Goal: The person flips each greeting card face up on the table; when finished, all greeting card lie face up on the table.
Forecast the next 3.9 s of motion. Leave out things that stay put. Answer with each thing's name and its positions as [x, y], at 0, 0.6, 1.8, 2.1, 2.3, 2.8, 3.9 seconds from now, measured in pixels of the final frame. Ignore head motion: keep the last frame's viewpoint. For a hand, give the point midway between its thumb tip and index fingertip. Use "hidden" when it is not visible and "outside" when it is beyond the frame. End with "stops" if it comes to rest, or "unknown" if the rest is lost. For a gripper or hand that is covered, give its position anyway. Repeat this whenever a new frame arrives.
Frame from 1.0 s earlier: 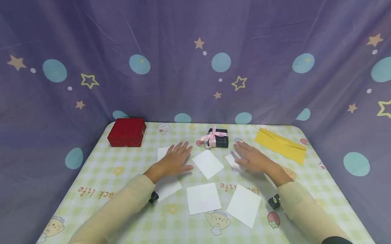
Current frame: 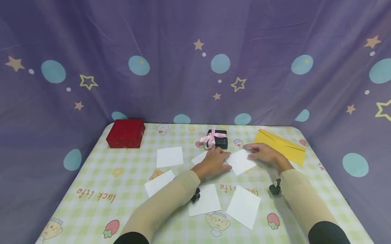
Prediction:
right hand: [241, 152] [241, 154] [243, 155] [244, 155] [244, 154] [249, 148] [249, 155]

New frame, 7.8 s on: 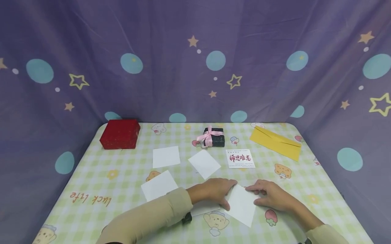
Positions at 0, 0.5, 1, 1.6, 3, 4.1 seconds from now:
white greeting card with red blossoms: [242, 205] [242, 204] [244, 200] [245, 183] stops
left hand: [229, 195] [229, 195] [231, 192] [230, 187] [229, 178] [230, 177]
right hand: [244, 196] [246, 196] [250, 190] [256, 177] [248, 171] [247, 173]

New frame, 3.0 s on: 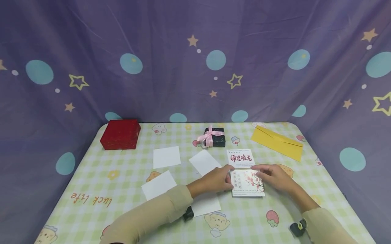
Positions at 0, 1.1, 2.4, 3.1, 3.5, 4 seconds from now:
left hand: [229, 178] [231, 177] [230, 177] [205, 162] [191, 162] [190, 163]
right hand: [249, 171] [248, 173] [246, 175] [226, 156] [209, 157] [202, 154]

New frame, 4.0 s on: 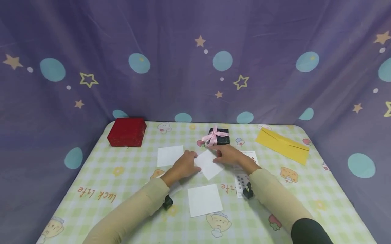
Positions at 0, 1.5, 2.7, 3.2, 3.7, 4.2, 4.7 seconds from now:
white greeting card with sunflowers: [208, 165] [209, 164] [210, 166] [211, 162] [212, 157] [212, 159] [211, 160]
left hand: [194, 163] [194, 162] [196, 162] [194, 161] [201, 155] [199, 154] [197, 154]
right hand: [206, 154] [206, 155] [207, 155] [210, 151] [211, 144] [213, 146] [213, 149]

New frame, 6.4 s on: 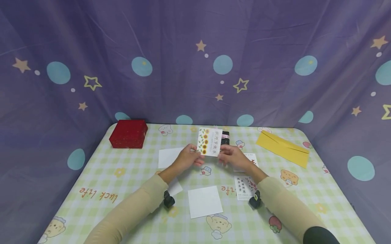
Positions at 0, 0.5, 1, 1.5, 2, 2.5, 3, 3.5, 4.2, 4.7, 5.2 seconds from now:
white greeting card with sunflowers: [210, 142] [209, 142] [211, 153] [214, 157] [215, 159] stops
left hand: [195, 153] [197, 151] [197, 150] [198, 154] [200, 157] [199, 159] [201, 161] [201, 161] [201, 161] [196, 168] [189, 183]
right hand: [213, 152] [214, 146] [216, 146] [217, 148] [217, 149] [217, 151] [217, 153] [216, 155] [216, 155] [211, 164] [207, 179]

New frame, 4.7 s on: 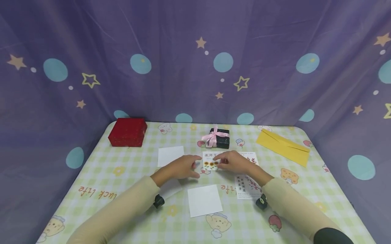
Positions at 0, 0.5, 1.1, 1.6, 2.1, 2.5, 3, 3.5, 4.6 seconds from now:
white greeting card with a line of red writing: [205, 201] [205, 201] [205, 201] [205, 201] [205, 201] [205, 199] [204, 185] [204, 175] [207, 174]
left hand: [196, 167] [189, 183] [188, 194] [188, 197] [189, 197] [189, 192] [190, 182] [191, 181] [191, 170]
right hand: [210, 163] [207, 179] [209, 191] [210, 192] [210, 191] [210, 187] [210, 181] [212, 178] [215, 173]

